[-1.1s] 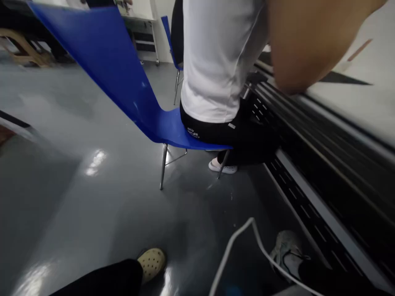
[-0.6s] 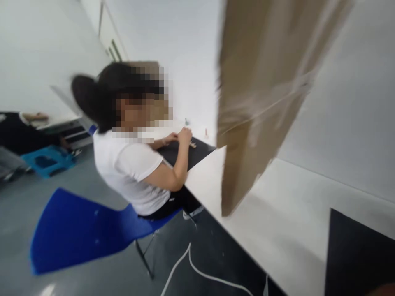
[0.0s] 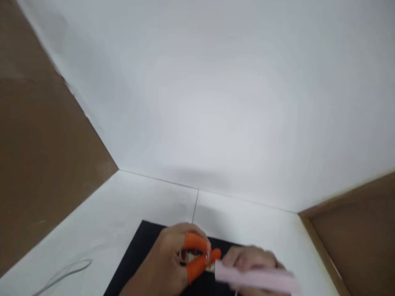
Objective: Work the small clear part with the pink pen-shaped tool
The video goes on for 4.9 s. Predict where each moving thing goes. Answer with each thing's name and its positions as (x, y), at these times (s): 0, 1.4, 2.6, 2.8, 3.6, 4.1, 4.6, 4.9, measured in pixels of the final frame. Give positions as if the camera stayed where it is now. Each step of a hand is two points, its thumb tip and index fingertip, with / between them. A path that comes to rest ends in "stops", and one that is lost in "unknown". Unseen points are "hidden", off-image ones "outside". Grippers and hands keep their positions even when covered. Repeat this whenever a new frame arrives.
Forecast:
pink pen-shaped tool: (254, 278) (234, 268) (227, 264) (228, 255) (243, 258) (265, 269) (269, 267) (272, 270)
small clear part: (208, 255) (188, 258) (190, 261) (191, 260) (190, 260) (214, 250) (221, 251) (221, 246)
left hand: (208, 257)/(206, 263) (188, 263)/(189, 259) (189, 263)/(190, 260) (190, 263)/(190, 260) (190, 261)/(190, 258) (216, 252)/(217, 246) (225, 256)/(224, 245) (223, 250)/(223, 243)
right hand: (239, 293)/(240, 272) (231, 277)/(238, 279) (228, 272)/(228, 270) (226, 265)/(228, 264) (238, 274)/(235, 255) (244, 264)/(252, 258) (243, 261)/(255, 251) (242, 263)/(255, 258)

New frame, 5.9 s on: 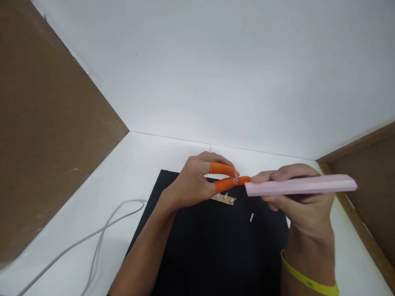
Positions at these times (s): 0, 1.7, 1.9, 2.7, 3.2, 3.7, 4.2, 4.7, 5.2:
pink pen-shaped tool: (301, 186) (304, 176) (306, 178) (305, 174) (304, 174) (307, 175) (305, 176) (307, 173) (307, 180)
right hand: (260, 189)/(275, 177) (264, 180)/(277, 168) (262, 180)/(273, 168) (262, 180)/(280, 167) (262, 180)/(279, 167) (262, 181)/(281, 168) (261, 181)/(279, 168) (263, 178)/(282, 166) (261, 184)/(276, 169)

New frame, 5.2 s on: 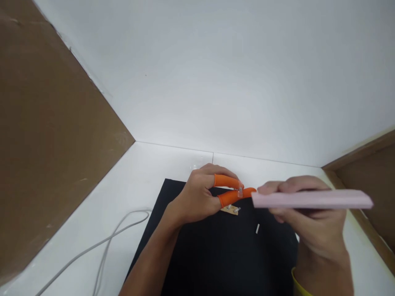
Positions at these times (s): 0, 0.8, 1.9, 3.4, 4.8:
pink pen-shaped tool: (312, 200) (305, 204) (320, 188) (322, 187) (323, 192)
left hand: (243, 195)/(242, 191) (243, 194)/(241, 190) (243, 199)/(243, 195) (240, 201)/(239, 197) (243, 203)/(241, 201)
right hand: (265, 201)/(280, 188) (262, 209)/(275, 197) (277, 188)/(294, 179) (282, 184)/(300, 176) (281, 187)/(301, 180)

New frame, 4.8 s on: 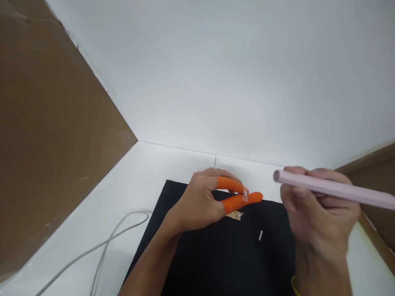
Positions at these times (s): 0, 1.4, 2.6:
pink pen-shaped tool: (335, 189) (338, 197) (334, 200)
right hand: (289, 185)/(310, 177) (286, 196)/(310, 188) (279, 203)/(303, 188)

